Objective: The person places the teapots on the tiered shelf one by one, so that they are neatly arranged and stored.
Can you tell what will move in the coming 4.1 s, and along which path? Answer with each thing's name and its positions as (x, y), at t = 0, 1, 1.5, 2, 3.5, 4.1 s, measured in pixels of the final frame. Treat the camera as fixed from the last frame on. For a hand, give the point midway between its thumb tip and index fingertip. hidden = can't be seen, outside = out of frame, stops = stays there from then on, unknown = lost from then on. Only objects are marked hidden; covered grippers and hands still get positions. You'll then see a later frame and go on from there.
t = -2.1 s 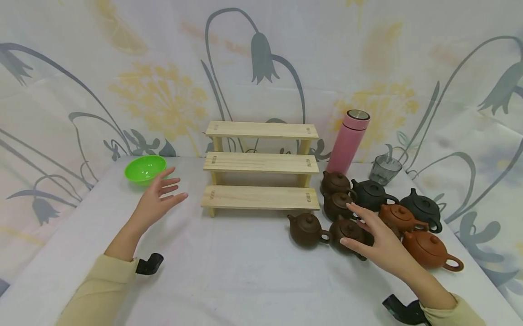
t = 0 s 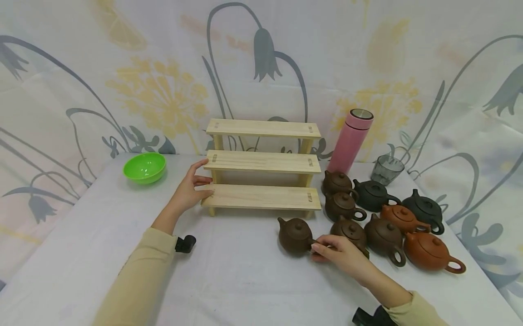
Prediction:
dark brown clay teapot: (295, 235) (267, 210) (259, 192) (254, 174) (235, 123) (233, 118)
right hand: (312, 248) (288, 221) (278, 202) (272, 182) (249, 131) (246, 127)

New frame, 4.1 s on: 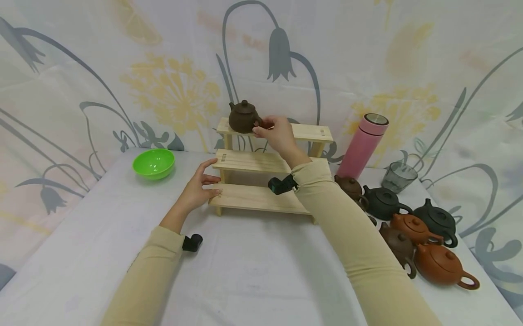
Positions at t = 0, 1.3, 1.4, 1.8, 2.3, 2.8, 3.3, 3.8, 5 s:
right hand: (257, 128) (296, 142) (297, 143) (315, 156) (336, 177) (352, 199) (363, 216) (372, 234) (370, 261)

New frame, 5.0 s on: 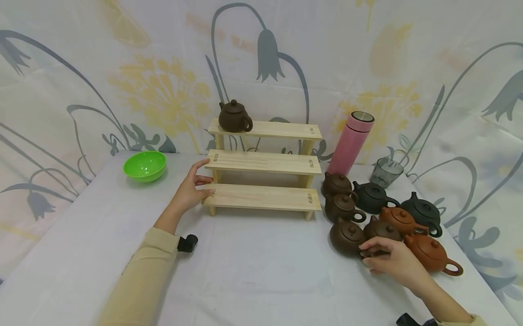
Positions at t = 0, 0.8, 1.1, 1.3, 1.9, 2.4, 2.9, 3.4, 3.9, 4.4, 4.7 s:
dark brown clay teapot: (347, 237) (328, 236) (325, 224) (322, 215) (312, 184) (302, 155) (288, 134) (275, 125) (267, 120) stops
right hand: (360, 254) (347, 247) (344, 236) (342, 227) (330, 195) (319, 166) (303, 142) (287, 131) (279, 125) (290, 130) (308, 142)

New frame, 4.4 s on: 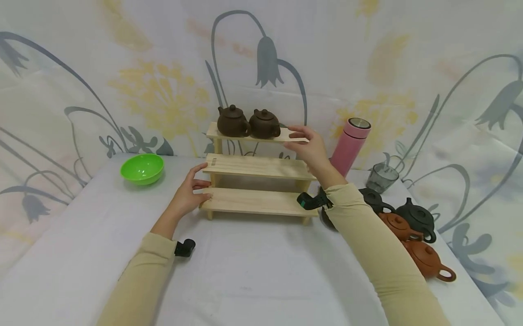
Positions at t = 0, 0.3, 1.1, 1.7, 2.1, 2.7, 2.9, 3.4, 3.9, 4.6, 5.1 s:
dark brown clay teapot: (328, 218) (328, 218) (328, 218) (328, 218) (328, 218) (332, 211) (332, 211) (331, 211) (331, 208) (336, 180) (327, 155)
right hand: (288, 135) (306, 147) (329, 180) (348, 201) (352, 212) (337, 227) (337, 227) (337, 223) (342, 219) (349, 191) (342, 164)

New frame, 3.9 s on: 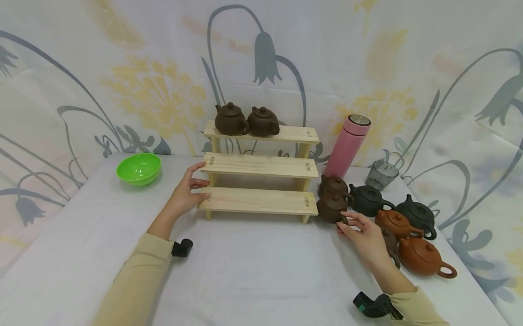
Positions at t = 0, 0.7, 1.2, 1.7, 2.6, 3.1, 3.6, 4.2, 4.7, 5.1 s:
dark brown clay teapot: (332, 207) (336, 179) (327, 154) (313, 134) (296, 123) stops
right hand: (342, 217) (349, 189) (342, 162) (327, 141) (310, 127) (313, 132) (327, 150) (343, 178) (348, 194) (344, 199)

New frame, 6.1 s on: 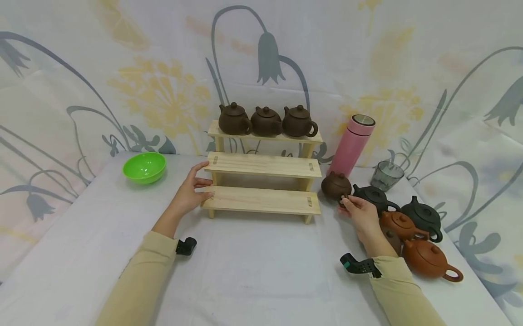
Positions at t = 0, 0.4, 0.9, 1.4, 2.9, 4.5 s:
dark brown clay teapot: (336, 187) (341, 177) (334, 170) (310, 169) (239, 159) (235, 155)
right hand: (345, 197) (353, 189) (350, 182) (326, 182) (258, 167) (310, 184)

